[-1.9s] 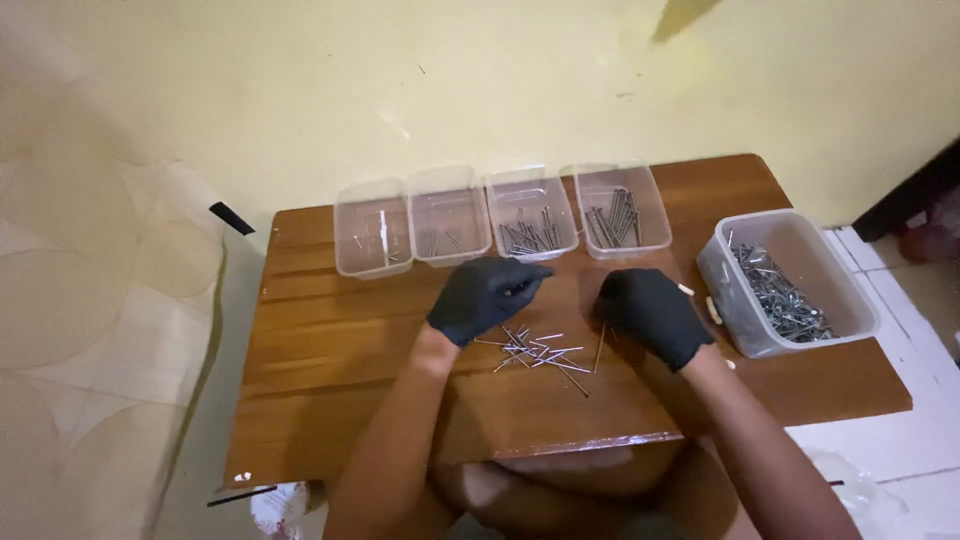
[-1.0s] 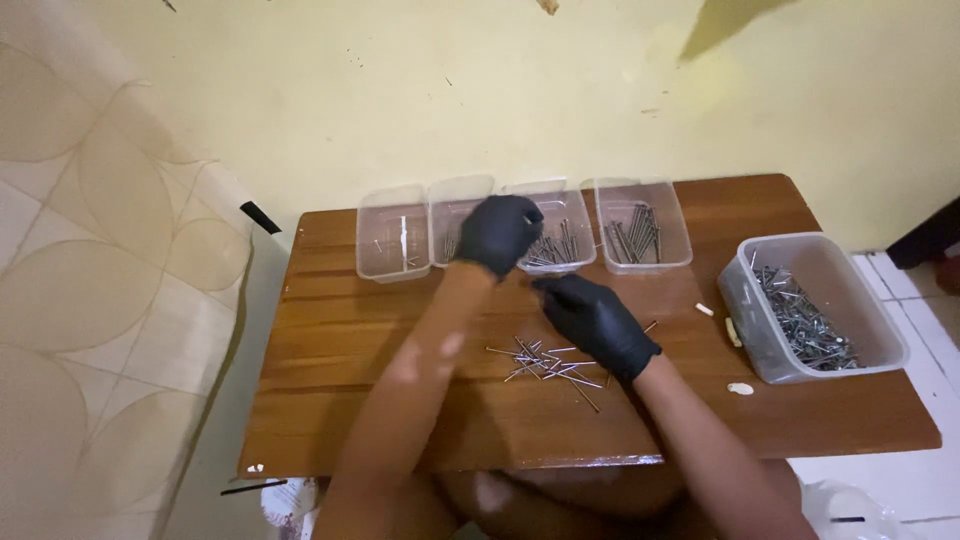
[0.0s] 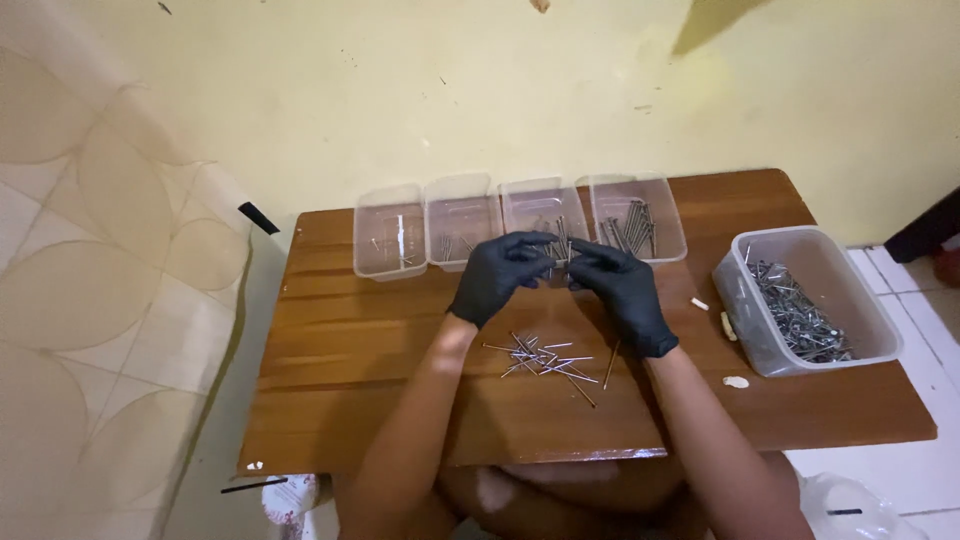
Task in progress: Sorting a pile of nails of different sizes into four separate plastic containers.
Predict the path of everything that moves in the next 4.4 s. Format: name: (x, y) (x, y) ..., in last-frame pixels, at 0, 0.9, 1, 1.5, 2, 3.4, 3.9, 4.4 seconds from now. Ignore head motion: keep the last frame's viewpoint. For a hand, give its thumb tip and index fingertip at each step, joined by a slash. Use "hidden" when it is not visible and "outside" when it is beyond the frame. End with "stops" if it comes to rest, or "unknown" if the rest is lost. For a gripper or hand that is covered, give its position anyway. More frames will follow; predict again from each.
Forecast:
medium steel nail: (642, 326) (642, 326) (642, 326) (642, 326) (623, 318) (560, 263) (559, 265) hidden
left hand: (551, 265)/(548, 240) (558, 267)/(550, 240) (546, 261)/(538, 234) (537, 261)/(540, 256) (529, 258)/(530, 251) (555, 266)/(551, 245) stops
right hand: (570, 272)/(577, 244) (559, 282)/(564, 255) (565, 271)/(566, 254) (610, 262)/(608, 252) (640, 326)/(643, 309) (569, 262)/(571, 242) (560, 265)/(565, 245) (553, 278)/(557, 246)

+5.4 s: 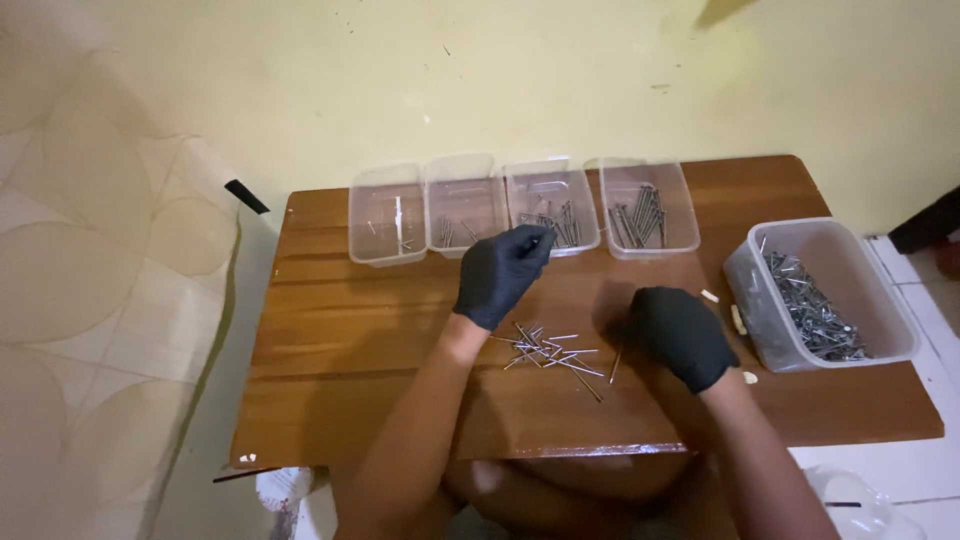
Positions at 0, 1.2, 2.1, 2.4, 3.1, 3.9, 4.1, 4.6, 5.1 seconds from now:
long steel nail: (615, 364) hidden (600, 263) (565, 285) (574, 276) (575, 281) (575, 275) hidden hidden
medium steel nail: hidden hidden (565, 251) (557, 268) (567, 265) (567, 270) (560, 270) hidden hidden
left hand: (549, 241)/(551, 238) (547, 191)/(550, 199) (554, 213)/(555, 206) (565, 241)/(565, 227) (572, 254)/(570, 237) (576, 255)/(572, 247) (571, 250)/(565, 236) (594, 178)/(581, 172) (680, 202)/(669, 180)
right hand: (616, 339)/(638, 319) (567, 300)/(550, 266) (590, 286)/(592, 252) (583, 296)/(582, 263) (569, 313)/(562, 291) (585, 316)/(563, 299) (568, 292)/(564, 284) (563, 321)/(558, 316) (574, 350)/(565, 335)

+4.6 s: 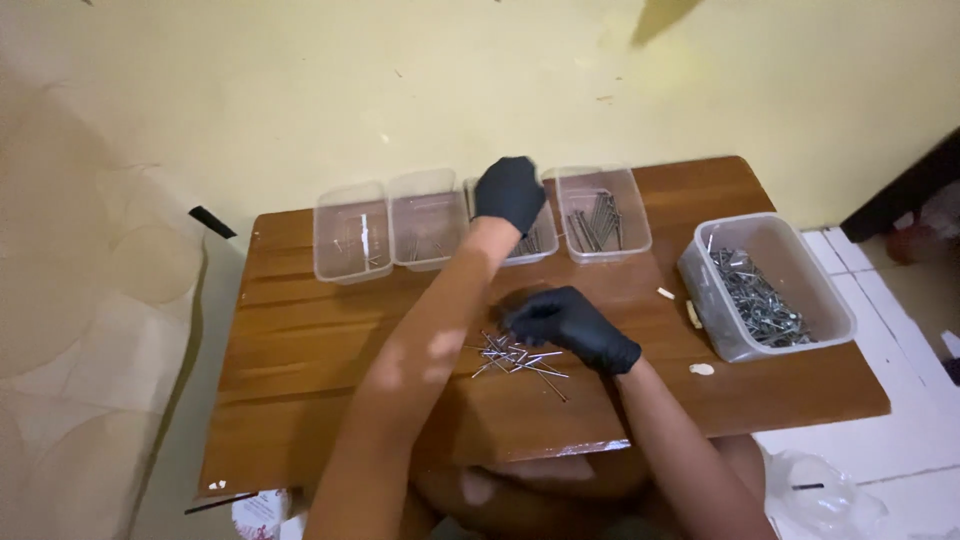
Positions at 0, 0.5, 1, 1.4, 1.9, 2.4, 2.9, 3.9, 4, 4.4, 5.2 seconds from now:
long steel nail: hidden hidden hidden (529, 261) (531, 266) (531, 266) (566, 240) hidden hidden hidden hidden
long steel nail: hidden hidden (573, 203) (526, 251) (526, 259) (524, 263) (560, 240) hidden hidden hidden hidden
left hand: (540, 187)/(528, 182) (623, 205)/(612, 184) (579, 212)/(571, 171) (529, 254)/(520, 218) (527, 258)/(523, 234) (521, 248)/(519, 235) (458, 209)/(474, 202) (523, 343)/(525, 332) (528, 330)/(510, 324) (516, 323)/(513, 312) (624, 201)/(629, 195)
right hand: (514, 328)/(510, 323) (527, 355)/(517, 341) (588, 281)/(582, 286) (529, 306)/(522, 291) (536, 302)/(525, 285) (539, 296)/(529, 284) (562, 265)/(558, 262) (562, 274)/(556, 274) (553, 279)/(543, 280) (525, 317)/(525, 292) (534, 307)/(533, 292)

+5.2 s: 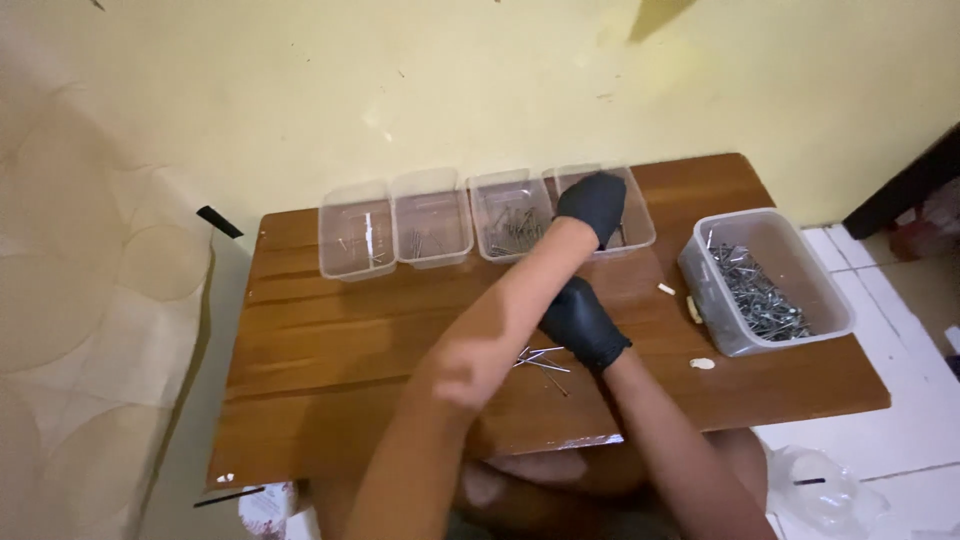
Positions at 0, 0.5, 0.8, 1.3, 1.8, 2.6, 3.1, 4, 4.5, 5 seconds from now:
short steel nail: hidden hidden (544, 269) (526, 268) (525, 270) (521, 290) (514, 291) (513, 291) (516, 283) (514, 280)
long steel nail: hidden (604, 173) (514, 258) (519, 286) (521, 288) hidden hidden hidden hidden hidden
left hand: (622, 199)/(627, 193) (603, 194)/(615, 165) (516, 244)/(503, 223) (518, 277)/(515, 252) (517, 278)/(518, 255) (572, 191)/(574, 169) (373, 255)/(350, 242) (339, 231)/(336, 227) (368, 224)/(380, 214) (496, 277)/(509, 259)
right hand: (533, 303)/(532, 288) (528, 285)/(526, 279) (541, 270)/(548, 258) (527, 285)/(532, 269) (529, 288)/(530, 272) (525, 296)/(520, 286) (515, 298)/(514, 281) (514, 299)/(512, 282) (519, 292)/(515, 274) (518, 288)/(519, 269)

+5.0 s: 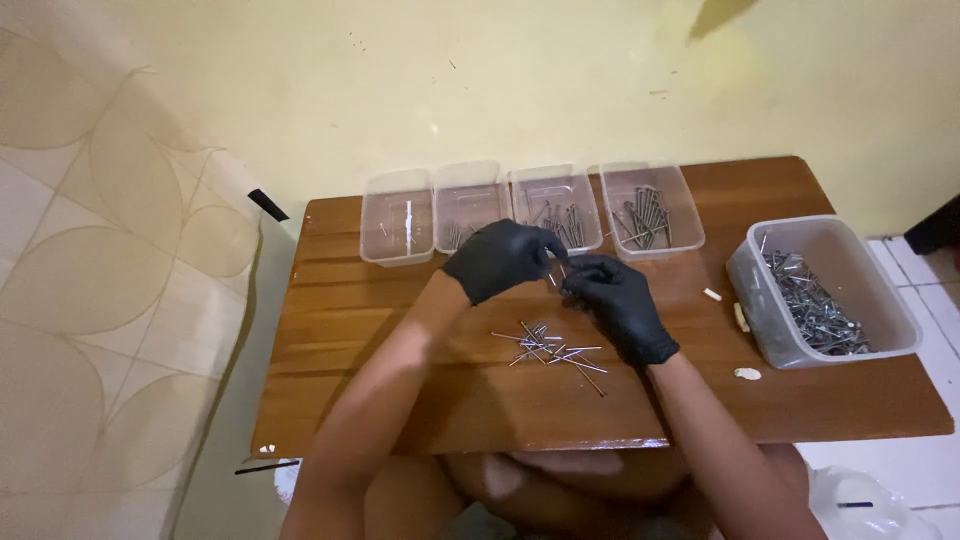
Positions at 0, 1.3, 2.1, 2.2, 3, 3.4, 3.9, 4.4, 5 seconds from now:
left hand: (546, 269)/(560, 252) (581, 268)/(583, 249) (450, 205)/(441, 203) (469, 208)/(461, 206) (511, 213)/(509, 202) (569, 273)/(563, 257) (576, 274)/(572, 253) (573, 273)/(573, 258) (578, 275)/(575, 260)

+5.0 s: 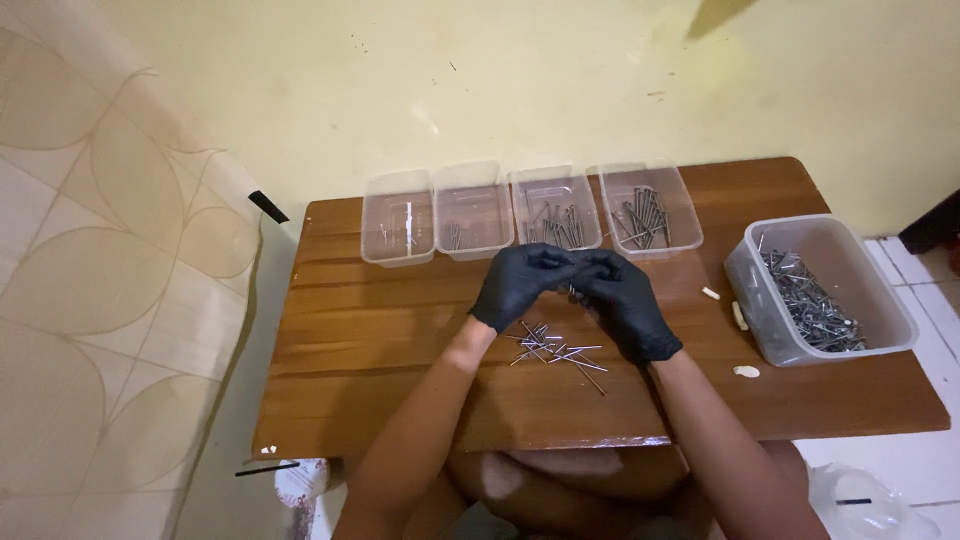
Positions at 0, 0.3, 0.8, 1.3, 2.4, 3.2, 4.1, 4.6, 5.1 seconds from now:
short steel nail: hidden hidden hidden hidden hidden hidden (516, 255) (530, 262) (544, 269)
left hand: (577, 274)/(574, 260) (576, 273)/(574, 258) (469, 199)/(464, 199) (522, 221)/(520, 222) (476, 226)/(480, 213) (477, 216)/(476, 217) (504, 264)/(509, 242) (543, 262)/(544, 242) (550, 263)/(550, 249)
right hand: (573, 281)/(578, 257) (573, 287)/(576, 258) (575, 289)/(570, 276) (519, 331)/(530, 309) (544, 289)/(540, 285) (541, 284)/(534, 243) (546, 294)/(540, 260) (538, 277)/(538, 274) (554, 272)/(538, 277)

